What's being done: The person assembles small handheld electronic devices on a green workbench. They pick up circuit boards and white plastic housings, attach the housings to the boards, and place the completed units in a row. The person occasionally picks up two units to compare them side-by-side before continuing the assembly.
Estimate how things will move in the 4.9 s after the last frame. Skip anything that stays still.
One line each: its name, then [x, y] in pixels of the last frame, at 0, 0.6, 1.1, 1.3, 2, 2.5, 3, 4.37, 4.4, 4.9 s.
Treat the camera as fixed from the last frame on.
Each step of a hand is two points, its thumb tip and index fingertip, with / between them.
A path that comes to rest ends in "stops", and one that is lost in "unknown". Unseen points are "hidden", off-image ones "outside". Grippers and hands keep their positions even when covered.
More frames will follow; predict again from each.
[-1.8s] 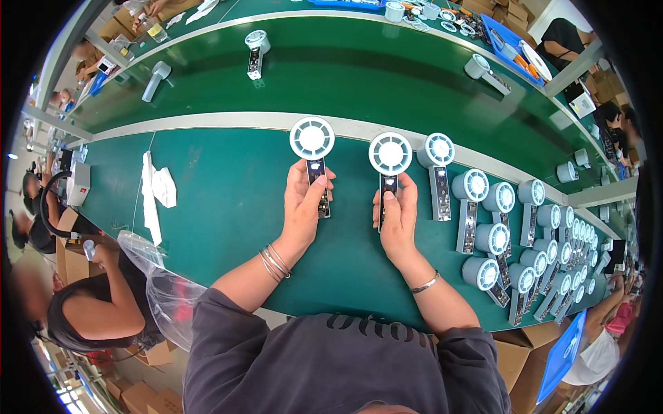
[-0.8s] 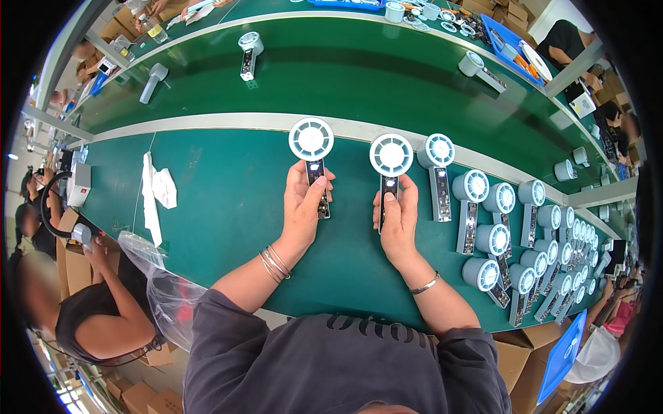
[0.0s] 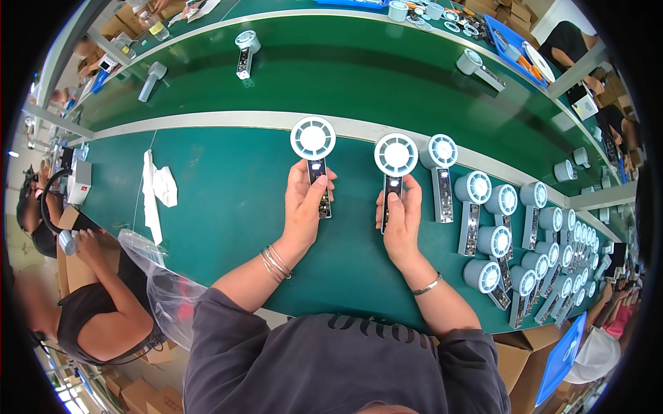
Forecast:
pale blue handheld fan: [316, 160] [314, 161] [309, 159] [307, 159] [287, 164] [441, 274] [433, 287] [411, 245] [432, 243] [539, 398]
pale blue handheld fan: [394, 177] [392, 176] [389, 175] [388, 175] [345, 161] [353, 162] [356, 158] [314, 182] stops
left hand: [325, 177]/[319, 161] [324, 178]/[318, 161] [319, 176]/[314, 158] [318, 175]/[312, 157] [312, 179]/[302, 157] [361, 170]/[342, 136] [371, 155]/[349, 116] [330, 179]/[316, 137] stops
right hand: [391, 195]/[397, 175] [392, 194]/[396, 175] [389, 192]/[392, 176] [388, 193]/[391, 176] [354, 180]/[369, 156] [443, 297]/[452, 271] [434, 307]/[441, 286] [416, 280]/[420, 277] [432, 278]/[436, 271] [446, 228]/[441, 201]

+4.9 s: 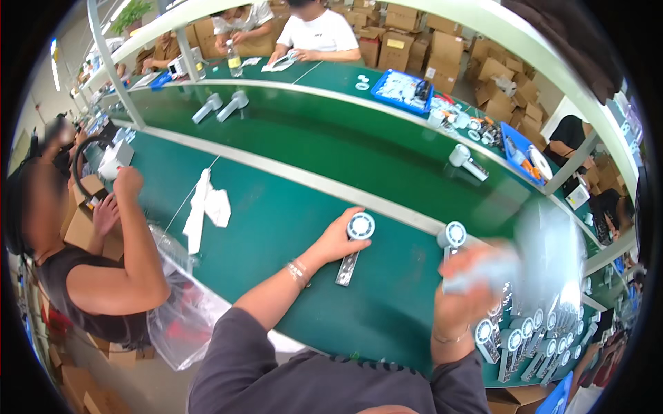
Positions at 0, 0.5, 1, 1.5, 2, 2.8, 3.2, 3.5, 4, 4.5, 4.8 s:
pale blue handheld fan: [523, 264] [413, 180] [390, 146] [389, 151] [373, 145] stops
pale blue handheld fan: [354, 243] [351, 245] [350, 245] [347, 249] [347, 248] [342, 237] [340, 236] [348, 239] stops
pale blue handheld fan: [466, 161] [466, 161] [466, 161] [466, 161] [457, 157] [408, 321] [453, 316] [427, 312] [555, 362] [422, 299] outside
left hand: [368, 240]/[364, 207] [364, 246]/[359, 211] [362, 246]/[358, 212] [356, 249]/[348, 215] [356, 251]/[353, 220] [354, 236]/[352, 214] [350, 232]/[348, 212] [359, 239]/[356, 217] [364, 241]/[358, 217] stops
right hand: [468, 252]/[464, 242] [409, 202]/[405, 190] [386, 161]/[381, 164] [399, 139]/[402, 150] [456, 170]/[458, 167] [404, 354]/[410, 334] [419, 332]/[427, 307] [415, 333]/[420, 322] [521, 375]/[537, 324] [416, 323]/[416, 324] [473, 340]/[471, 334]

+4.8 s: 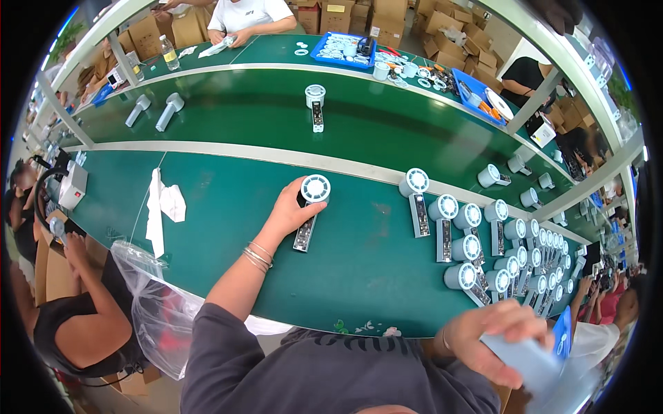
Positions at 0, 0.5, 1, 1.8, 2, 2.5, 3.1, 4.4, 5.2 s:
pale blue handheld fan: [310, 206] [309, 208] [311, 210] [312, 213] [309, 210] [314, 199] [222, 157] [223, 174] [223, 174]
pale blue handheld fan: [544, 373] [405, 146] [368, 118] [366, 112] [360, 109] stops
pale blue handheld fan: [416, 197] [416, 197] [416, 197] [416, 197] [416, 197] [407, 194] [279, 153] [279, 160] [279, 160]
pale blue handheld fan: [443, 221] [443, 221] [443, 221] [443, 221] [443, 221] [443, 221] [443, 221] [408, 212] [343, 179]
pale blue handheld fan: [465, 280] [465, 280] [465, 280] [465, 280] [465, 280] [465, 280] [465, 280] [460, 291] [386, 186]
left hand: [323, 206]/[313, 181] [320, 208]/[310, 182] [323, 209]/[311, 183] [318, 226]/[301, 219] [317, 220]/[301, 216] [317, 209]/[313, 204] [229, 173]/[223, 173] [411, 221]/[400, 214] [344, 190]/[342, 185]
right hand: [455, 287]/[452, 281] [403, 170]/[387, 176] [369, 141]/[355, 145] [370, 119]/[384, 122] [406, 163]/[420, 159] [400, 212]/[407, 211] [275, 172]/[286, 171] [465, 304]/[478, 295] [392, 197]/[386, 193]

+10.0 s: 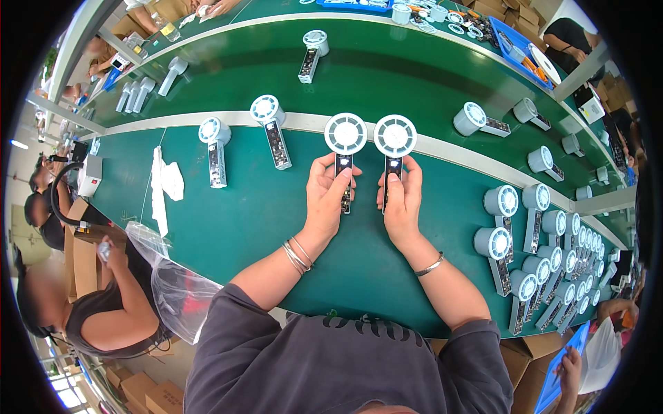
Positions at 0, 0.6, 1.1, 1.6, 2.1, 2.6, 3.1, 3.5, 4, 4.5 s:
pale blue handheld fan: [344, 156] [345, 156] [333, 147] [183, 142] [187, 156] stops
pale blue handheld fan: [394, 157] [393, 158] [390, 149] [323, 120] [306, 131] stops
pale blue handheld fan: [478, 121] [478, 121] [478, 121] [478, 121] [473, 120] [404, 114] [376, 165] [382, 183] [325, 185] [321, 177]
pale blue handheld fan: [529, 112] [529, 112] [529, 112] [529, 112] [529, 112] [529, 112] [515, 108] [482, 83] [431, 120] [400, 157]
left hand: [348, 170]/[343, 157] [349, 170]/[344, 157] [342, 167]/[328, 152] [192, 151]/[190, 155] [264, 135]/[260, 121] [422, 129]/[426, 138] [397, 185]/[399, 189] [398, 203]/[384, 196] [373, 191]/[379, 178] [376, 172]/[376, 154]
right hand: [391, 175]/[397, 158] [391, 175]/[397, 158] [378, 169]/[388, 158] [315, 137]/[330, 138] [479, 124]/[479, 116] [458, 124]/[457, 124] [524, 120]/[525, 105] [491, 104]/[497, 100] [444, 138]/[439, 135] [411, 169]/[414, 156]

